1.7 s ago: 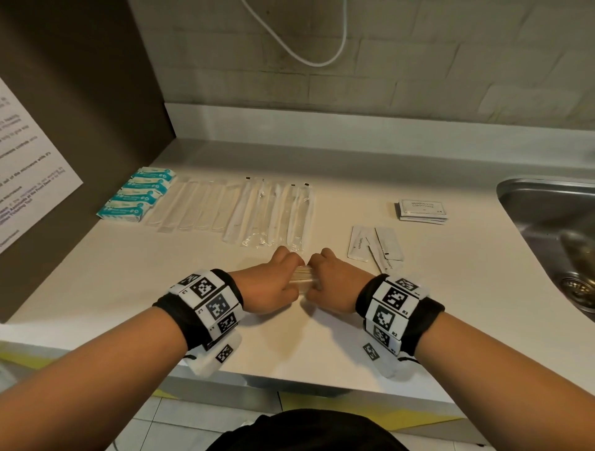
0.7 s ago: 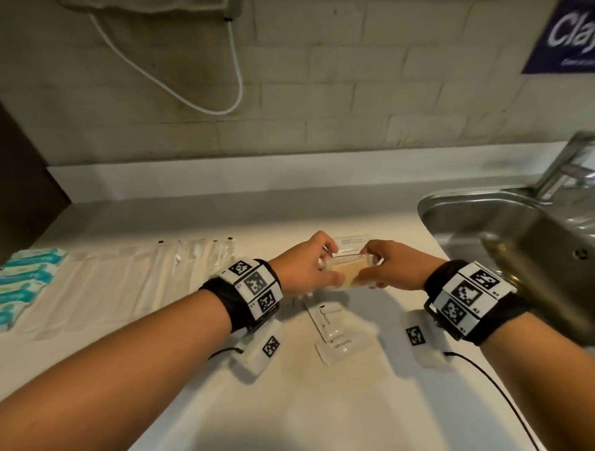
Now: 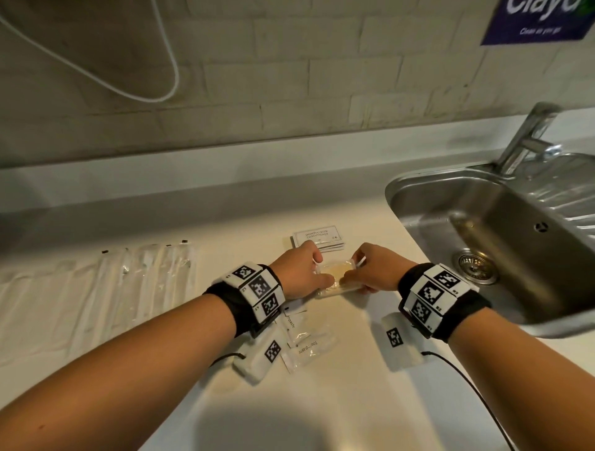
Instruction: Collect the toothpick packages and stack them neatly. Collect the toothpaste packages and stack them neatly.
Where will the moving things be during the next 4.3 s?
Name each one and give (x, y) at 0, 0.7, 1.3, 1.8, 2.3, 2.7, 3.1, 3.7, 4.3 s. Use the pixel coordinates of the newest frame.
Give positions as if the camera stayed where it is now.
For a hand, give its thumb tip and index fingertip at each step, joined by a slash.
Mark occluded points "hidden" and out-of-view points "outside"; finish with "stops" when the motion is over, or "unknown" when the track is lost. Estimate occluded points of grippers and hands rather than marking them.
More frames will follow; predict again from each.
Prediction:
small white toothpick packet: (310, 348) (310, 348) (310, 348) (297, 356) (290, 326) (253, 281) (212, 281) (231, 283) (242, 279)
small white toothpick packet: (287, 299) (287, 299) (287, 299) (289, 313) (287, 316) stops
left hand: (335, 279)/(321, 260) (330, 278)/(318, 261) (312, 263)/(304, 248) (293, 335)/(293, 295) (262, 305)/(271, 296) (215, 282)/(227, 272) (183, 281)/(188, 262) (185, 289)/(188, 268) (198, 266)/(205, 283)
right hand: (341, 280)/(351, 265) (335, 277)/(351, 275) (343, 278)/(354, 249) (322, 363)/(311, 342) (320, 317)/(312, 321) (278, 275)/(271, 270) (243, 272)/(234, 264) (243, 274)/(251, 254) (245, 254)/(241, 246)

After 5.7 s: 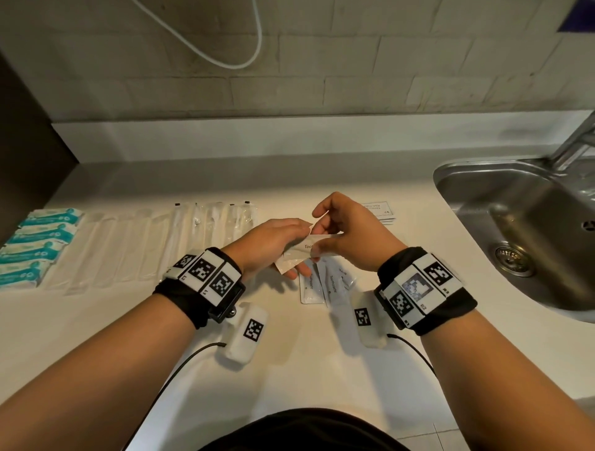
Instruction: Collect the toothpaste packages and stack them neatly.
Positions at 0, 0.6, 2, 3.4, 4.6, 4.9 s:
small white toothpick packet: (299, 253) (282, 235) (280, 241) hidden (310, 283) (312, 284)
left hand: (308, 225)/(320, 240) (278, 219)/(295, 221) (274, 225)/(294, 227) (322, 289)/(323, 275) (301, 295)/(302, 282) (300, 292)/(301, 285)
right hand: (312, 249)/(314, 217) (315, 276)/(332, 254) (304, 279)/(317, 268) (318, 293)/(318, 273) (319, 289)/(322, 281) (320, 290)/(323, 280)

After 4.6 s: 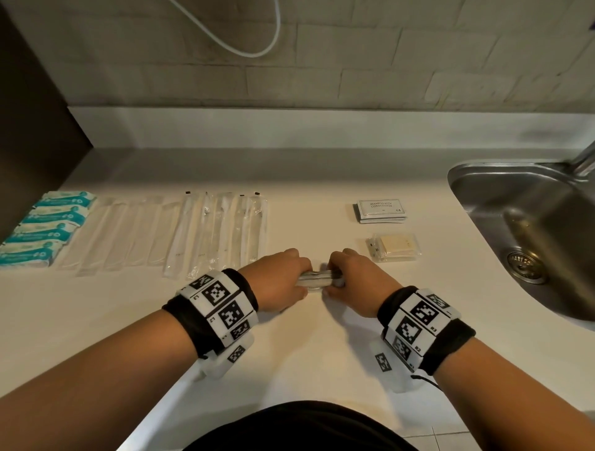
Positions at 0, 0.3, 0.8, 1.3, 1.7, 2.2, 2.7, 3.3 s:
small white toothpick packet: (318, 278) (319, 278) (318, 278) (312, 265) (311, 220) (312, 228) stops
left hand: (308, 289)/(309, 276) (307, 286)/(309, 279) (311, 281)/(307, 279) (308, 271)/(299, 254) (309, 223)/(293, 208) (308, 228)/(293, 225) (309, 229)/(292, 224) (301, 219)/(288, 221)
right hand: (326, 284)/(330, 276) (327, 286)/(331, 276) (332, 282)/(321, 274) (330, 268)/(327, 259) (326, 230)/(324, 219) (323, 234)/(324, 230) (324, 236)/(328, 235) (333, 219)/(332, 224)

